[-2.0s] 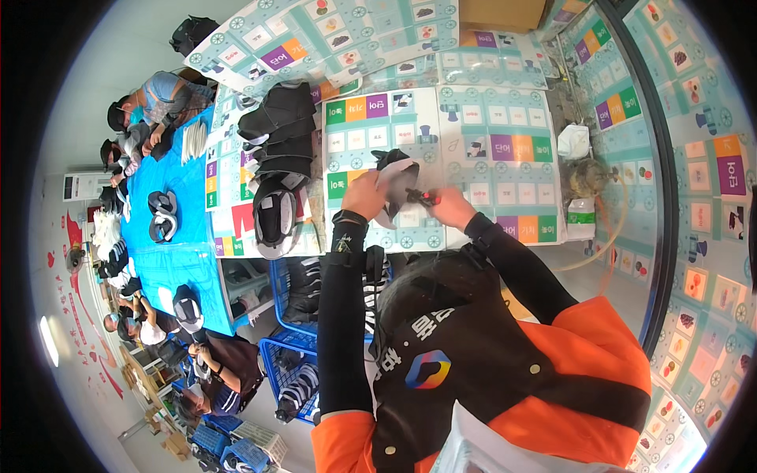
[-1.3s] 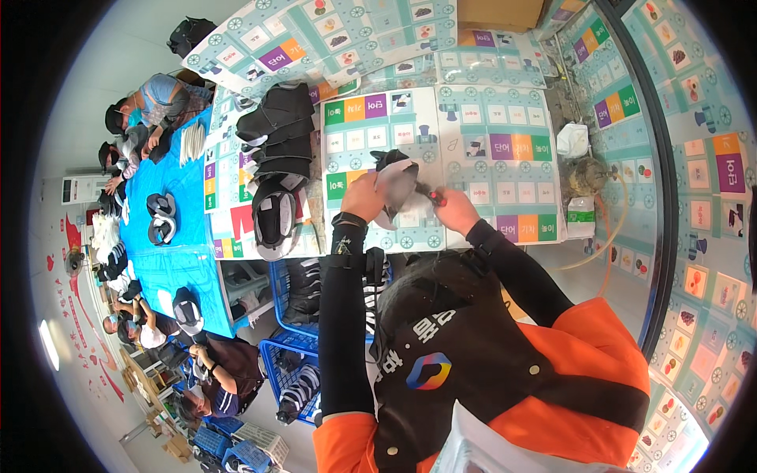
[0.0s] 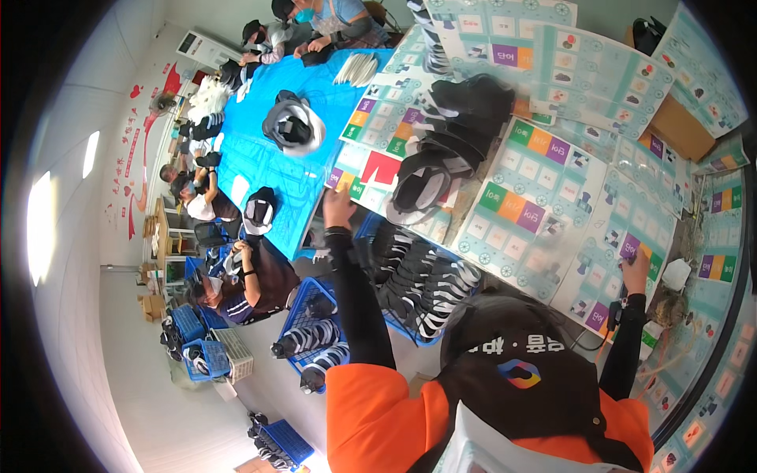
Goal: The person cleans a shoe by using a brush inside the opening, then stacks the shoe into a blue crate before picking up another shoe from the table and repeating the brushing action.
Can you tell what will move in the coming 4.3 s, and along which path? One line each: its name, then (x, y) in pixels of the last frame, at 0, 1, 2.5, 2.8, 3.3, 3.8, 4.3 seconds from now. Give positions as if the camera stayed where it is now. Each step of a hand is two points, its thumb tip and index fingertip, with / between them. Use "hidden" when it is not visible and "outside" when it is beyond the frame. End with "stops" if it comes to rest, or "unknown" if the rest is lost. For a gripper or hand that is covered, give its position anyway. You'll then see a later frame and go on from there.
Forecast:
black and grey shoe upper: (421, 189) (422, 259) (473, 265) (455, 268) (458, 258) (469, 274) (478, 271)
left hand: (351, 190)/(349, 185) (400, 254)/(398, 259) (444, 248)/(438, 238) (428, 249)/(420, 240) (434, 245)/(427, 233) (456, 254)/(448, 243) (466, 257)/(457, 250)
right hand: (628, 262)/(638, 247) (455, 326)/(415, 252) (477, 466)/(407, 427) (476, 267)/(475, 270) (471, 389)/(448, 318) (507, 246)/(503, 219) (508, 229)/(509, 226)

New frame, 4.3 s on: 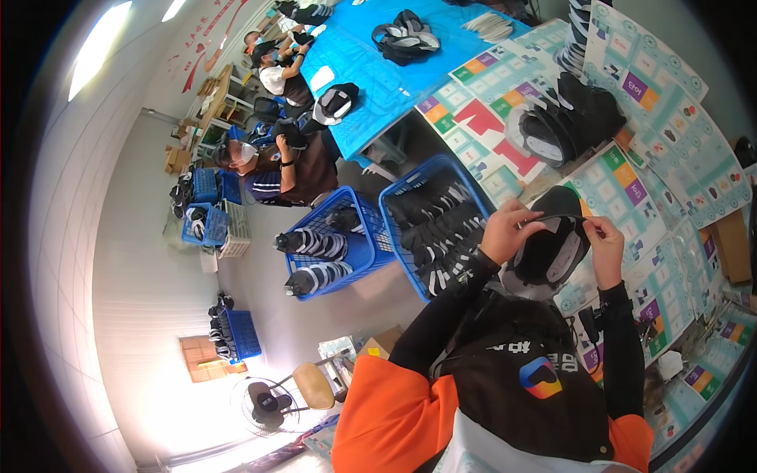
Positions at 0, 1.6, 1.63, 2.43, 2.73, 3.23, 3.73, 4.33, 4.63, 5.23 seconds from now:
glue spray gun: (647, 330) (647, 330) (647, 330) (650, 326) (620, 284) (608, 278) (610, 269) (602, 276) (607, 276) (616, 274)
black and grey shoe upper: (546, 242) (590, 230) (590, 232) (609, 232) (607, 236) (613, 239) stops
left hand: (541, 225)/(536, 215) (574, 210)/(570, 202) (578, 209)/(575, 200) (616, 251)/(609, 238) (607, 236)/(599, 222) (617, 236)/(606, 226) (611, 236)/(606, 222) (608, 235)/(607, 223) (612, 234)/(606, 222) (615, 237)/(607, 226)
right hand: (585, 223)/(585, 222) (616, 256)/(628, 244) (614, 262)/(628, 250) (640, 322)/(647, 327) (597, 302)/(597, 296) (599, 285)/(597, 282) (601, 279)/(600, 275) (596, 283)/(593, 282) (596, 285)/(595, 282) (605, 287)/(607, 284)

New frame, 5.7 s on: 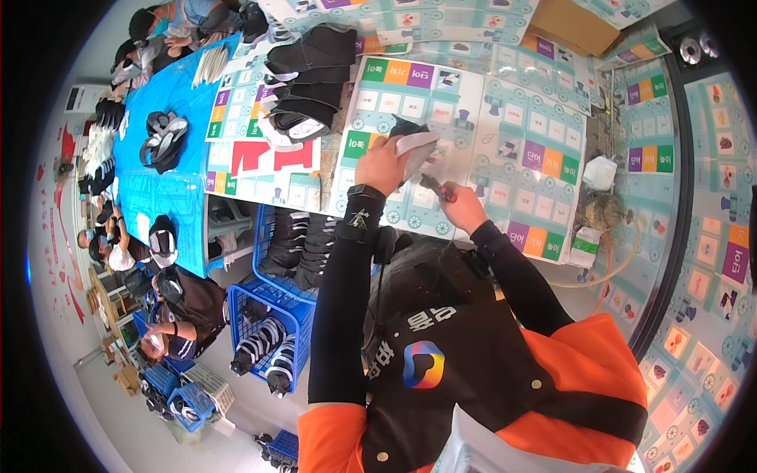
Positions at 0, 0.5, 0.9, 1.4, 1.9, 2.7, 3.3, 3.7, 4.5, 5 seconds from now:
glue spray gun: (438, 188) (529, 161) hidden hidden hidden hidden hidden hidden hidden hidden
black and grey shoe upper: (412, 148) (398, 141) (361, 198) (341, 203) (341, 203) (343, 211) (346, 212) (344, 211) (109, 166) (122, 186)
left hand: (408, 150)/(397, 141) (343, 166)/(340, 169) (301, 244)/(312, 240) (292, 255)/(301, 249) (292, 253)/(301, 249) (300, 258)/(307, 252) (303, 258)/(309, 252) (304, 257)/(309, 251) (136, 259)/(139, 243) (179, 255)/(175, 238)
right hand: (443, 197)/(443, 195) (527, 172)/(527, 159) (528, 162)/(534, 153) (499, 155)/(496, 145) (493, 158)/(490, 150) (486, 160)/(483, 153) (490, 165)/(487, 158) (488, 165)/(485, 158) (492, 174)/(490, 167) (489, 166)/(486, 159)

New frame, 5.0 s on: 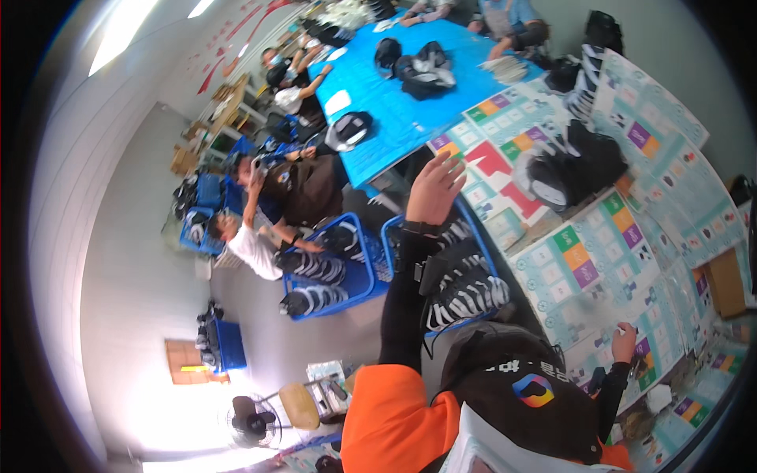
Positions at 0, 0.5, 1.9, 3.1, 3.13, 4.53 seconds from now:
black and grey shoe upper: (545, 179) (545, 179) (570, 265) (563, 300) (564, 301) (595, 278)
left hand: (447, 166)/(450, 153) (427, 269)/(481, 162) (550, 252)/(551, 243) (565, 274)/(562, 274) (566, 273)/(563, 273) (596, 269)/(602, 261)
right hand: (618, 334)/(620, 328) (620, 329)/(623, 322) (589, 290)/(597, 275) (590, 285)/(592, 288) (591, 284)/(592, 287) (622, 373)/(639, 373)

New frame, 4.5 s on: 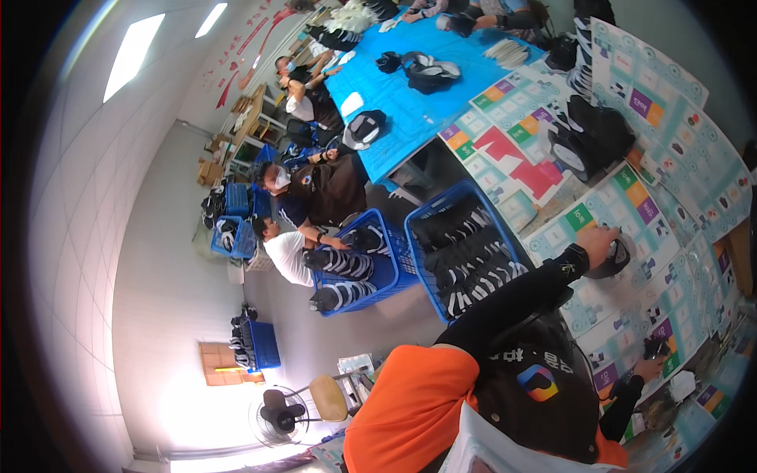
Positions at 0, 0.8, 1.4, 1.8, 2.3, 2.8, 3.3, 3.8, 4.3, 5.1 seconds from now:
glue spray gun: (655, 350) (619, 311) (609, 297) (611, 294) (604, 292) (608, 298) (614, 301) (602, 302) (646, 347) (648, 347)
black and grey shoe upper: (608, 254) (635, 266) (637, 272) (637, 270) (634, 269) (636, 270) (637, 273) (639, 272) (576, 240) (414, 55)
left hand: (606, 244)/(612, 235) (621, 250)/(629, 247) (624, 259)/(631, 254) (622, 257)/(630, 250) (616, 253)/(623, 247) (625, 251)/(631, 246) (629, 253)/(636, 248) (628, 253)/(635, 248) (542, 209)/(537, 207) (568, 161)/(574, 149)
right hand: (646, 357)/(664, 357) (616, 324)/(621, 313) (612, 310)/(610, 306) (615, 304)/(613, 302) (607, 303)/(605, 301) (608, 306)/(606, 305) (615, 313)/(617, 309) (603, 315)/(603, 311) (637, 350)/(642, 350) (678, 293)/(633, 261)

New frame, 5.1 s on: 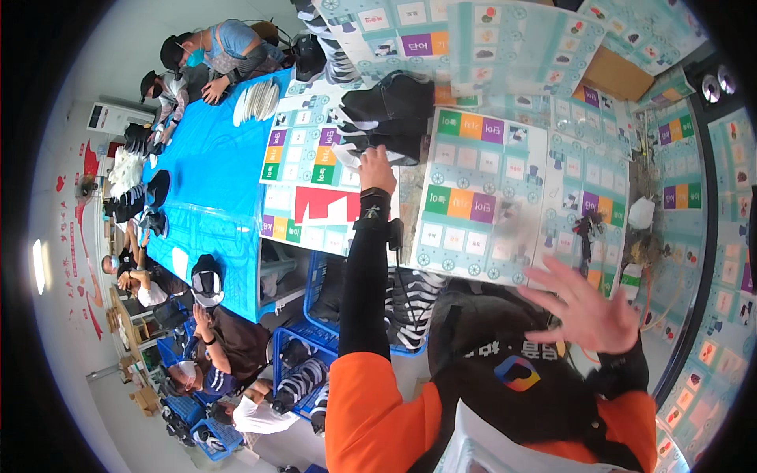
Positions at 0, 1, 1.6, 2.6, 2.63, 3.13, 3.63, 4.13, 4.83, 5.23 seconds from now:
glue spray gun: (588, 227) (588, 227) (588, 227) (588, 227) (588, 227) (588, 227) (584, 224) (531, 241) (533, 241) (526, 244)
black and grey shoe upper: (373, 149) (470, 270) (476, 276) (490, 291) (493, 285) (507, 239) (542, 226) (550, 228) (543, 232) (536, 232)
left hand: (385, 165)/(382, 149) (445, 260)/(440, 248) (448, 248)/(444, 247) (451, 249)/(451, 245) (449, 251)/(444, 240) (463, 241)/(452, 218) (513, 217)/(500, 211) (523, 217)/(518, 195) (519, 220)/(506, 205) (510, 221)/(498, 207)
right hand: (626, 289)/(544, 259) (488, 248)/(487, 236) (487, 237)/(489, 236) (488, 271)/(477, 251) (495, 259)/(484, 240) (528, 233)/(523, 217) (575, 236)/(590, 226) (528, 252)/(524, 252) (531, 248)/(527, 246) (526, 251)/(521, 250)

